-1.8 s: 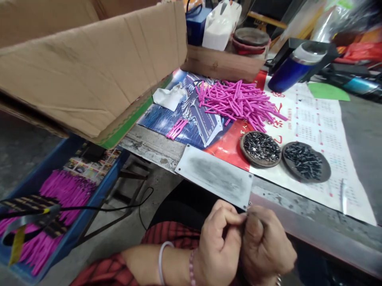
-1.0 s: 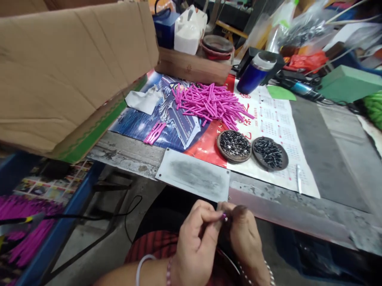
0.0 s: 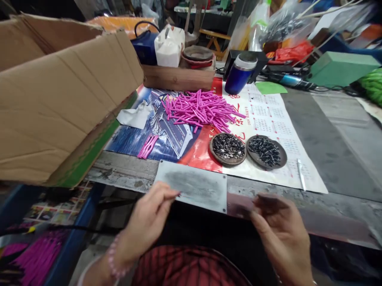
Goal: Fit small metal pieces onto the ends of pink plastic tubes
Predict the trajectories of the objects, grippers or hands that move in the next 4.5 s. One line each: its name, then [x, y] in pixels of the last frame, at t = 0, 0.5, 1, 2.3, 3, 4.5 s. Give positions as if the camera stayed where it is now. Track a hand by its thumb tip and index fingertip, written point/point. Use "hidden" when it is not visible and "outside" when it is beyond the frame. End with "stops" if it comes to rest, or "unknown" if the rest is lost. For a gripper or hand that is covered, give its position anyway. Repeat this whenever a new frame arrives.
pink plastic tube: [178, 195] [192, 194] [206, 194] [210, 217] [214, 223] [194, 227]
left hand: [167, 198]/[179, 198] [188, 183]/[199, 188] [204, 195]/[208, 196] [211, 222]/[213, 222] [208, 227]/[216, 223] [204, 215]/[205, 221]
right hand: [251, 210]/[260, 197] [245, 231]/[238, 230] [219, 216]/[216, 218] [215, 217]/[214, 220] [231, 210]/[220, 216] [214, 204]/[215, 217]

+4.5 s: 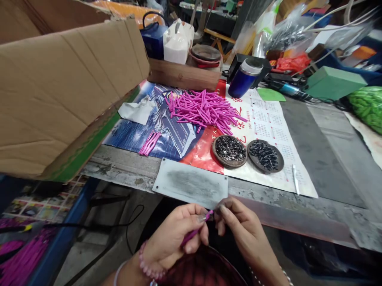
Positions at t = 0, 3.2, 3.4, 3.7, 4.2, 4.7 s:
pink plastic tube: [198, 227] [210, 205] [211, 223] [209, 219] [206, 212] [205, 216]
left hand: [209, 215]/[209, 221] [227, 205]/[215, 203] [221, 225]/[214, 225] [210, 226]/[217, 234] [203, 213]/[210, 215] [204, 218]/[208, 225]

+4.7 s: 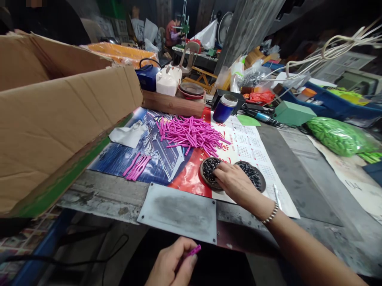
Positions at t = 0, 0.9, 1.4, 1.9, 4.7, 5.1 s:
pink plastic tube: [195, 250] [196, 250] [202, 249] [209, 269] [202, 234] [208, 247]
left hand: [194, 253]/[198, 261] [195, 252]/[199, 258] [200, 251]/[205, 260] [205, 272]/[207, 276] [195, 239]/[203, 232] [216, 266]/[221, 254]
right hand: [217, 176]/[216, 179] [223, 173]/[221, 175] [212, 224]/[208, 221] [213, 257]/[213, 263] [239, 269]/[232, 278] [222, 250]/[230, 273]

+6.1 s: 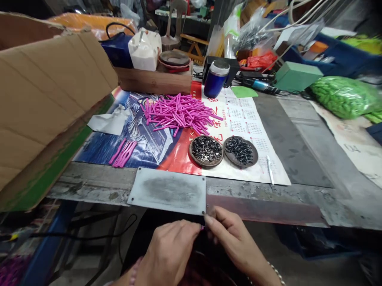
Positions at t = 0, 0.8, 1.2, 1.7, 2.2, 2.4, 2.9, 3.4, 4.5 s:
pink plastic tube: [201, 228] [188, 219] [189, 218] [184, 205] [189, 206] [190, 208] [192, 207] [195, 210] [196, 219]
left hand: [193, 233]/[204, 231] [185, 218]/[191, 226] [184, 218]/[190, 225] [183, 204]/[186, 207] [190, 206]/[191, 211] [191, 208]/[192, 211] [193, 210]/[193, 210] [193, 216]/[196, 219] [191, 224]/[195, 232]
right hand: [207, 212]/[214, 230] [209, 167]/[207, 165] [204, 166]/[205, 167] [202, 204]/[202, 209] [203, 212]/[196, 211] [207, 215]/[198, 209] [202, 214]/[200, 212] [200, 215]/[196, 216] [199, 207]/[199, 229]

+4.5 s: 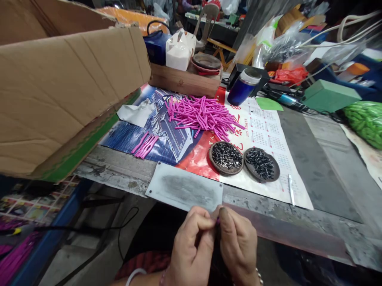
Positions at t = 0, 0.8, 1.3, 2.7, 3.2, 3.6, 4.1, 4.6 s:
pink plastic tube: [217, 222] [214, 224] [184, 200] [211, 215] [215, 223] [218, 229] [213, 229] [214, 228]
left hand: [211, 226]/[216, 235] [208, 227]/[216, 232] [174, 203]/[185, 206] [213, 220]/[212, 219] [210, 233]/[216, 231] [211, 239]/[222, 241] [209, 234]/[216, 231] [208, 235]/[215, 230]
right hand: [222, 211]/[219, 234] [225, 210]/[231, 206] [252, 207]/[277, 196] [213, 219]/[210, 225] [215, 220]/[214, 240] [226, 218]/[223, 219] [238, 220]/[223, 225] [228, 220]/[218, 234]

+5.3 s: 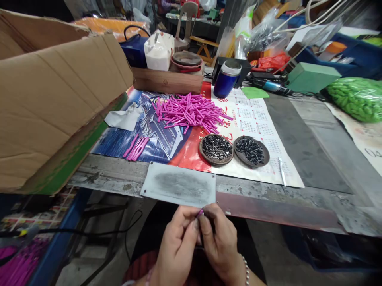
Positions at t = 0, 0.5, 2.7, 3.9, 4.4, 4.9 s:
left hand: [196, 218]/[204, 215] [195, 221]/[200, 222] [180, 125]/[180, 123] unknown

